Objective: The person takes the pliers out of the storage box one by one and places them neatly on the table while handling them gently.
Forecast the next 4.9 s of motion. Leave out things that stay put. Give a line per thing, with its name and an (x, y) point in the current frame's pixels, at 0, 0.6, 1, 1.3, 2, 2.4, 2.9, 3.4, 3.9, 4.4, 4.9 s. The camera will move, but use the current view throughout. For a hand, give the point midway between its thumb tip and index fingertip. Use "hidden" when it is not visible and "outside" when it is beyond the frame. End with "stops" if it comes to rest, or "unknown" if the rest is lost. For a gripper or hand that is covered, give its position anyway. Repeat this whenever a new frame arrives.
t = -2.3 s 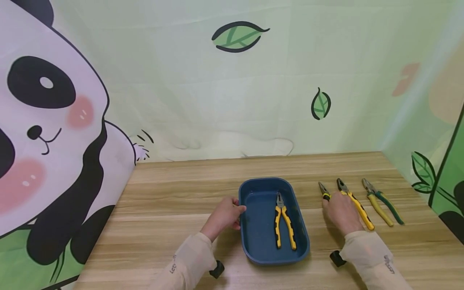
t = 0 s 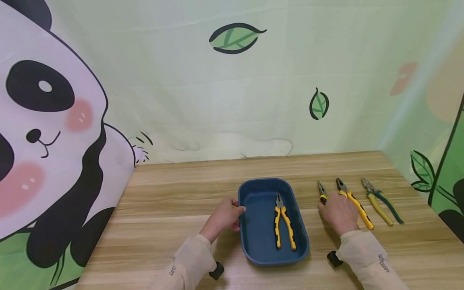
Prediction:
right hand: (316, 205) (312, 205) (312, 206) (313, 206) (314, 206) (316, 203) (315, 197) (314, 178) (310, 166) (309, 162) (306, 160)

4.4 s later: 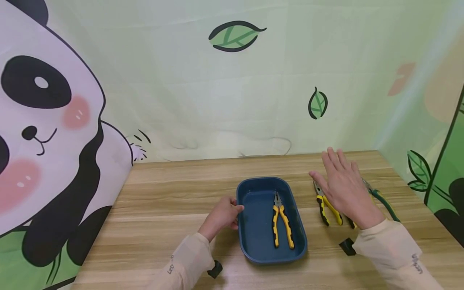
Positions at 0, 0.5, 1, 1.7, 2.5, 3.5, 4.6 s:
right hand: (308, 161) (304, 160) (296, 161) (281, 167) (273, 176) (270, 185) (268, 195)

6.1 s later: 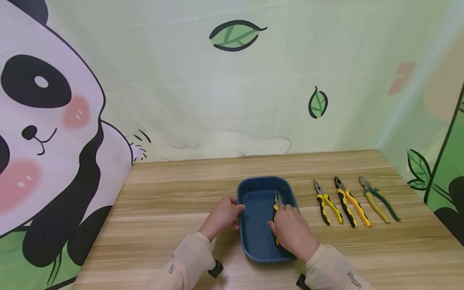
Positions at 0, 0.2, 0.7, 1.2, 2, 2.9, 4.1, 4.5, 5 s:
right hand: (269, 215) (269, 218) (269, 222) (270, 222) (269, 224) (267, 224) (266, 210) stops

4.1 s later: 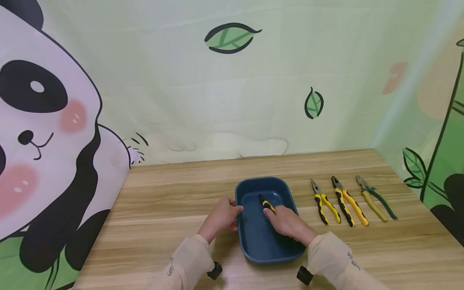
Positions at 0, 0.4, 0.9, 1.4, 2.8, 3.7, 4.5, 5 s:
orange-yellow and black combination pliers: (270, 209) (270, 209) (269, 208) (268, 206) (271, 192) (272, 180) (270, 173) (271, 174)
right hand: (264, 211) (264, 211) (264, 210) (262, 209) (265, 194) (264, 183) stops

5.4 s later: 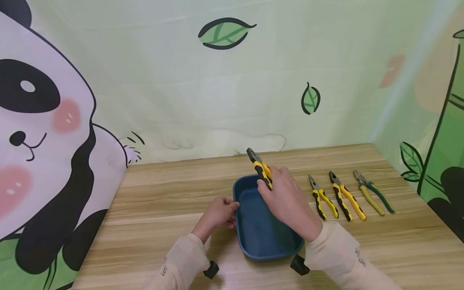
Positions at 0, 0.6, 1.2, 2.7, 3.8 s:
orange-yellow and black combination pliers: (264, 172) (262, 169) (268, 169) (289, 169) (298, 168)
right hand: (259, 172) (258, 171) (264, 170) (284, 169) (292, 170)

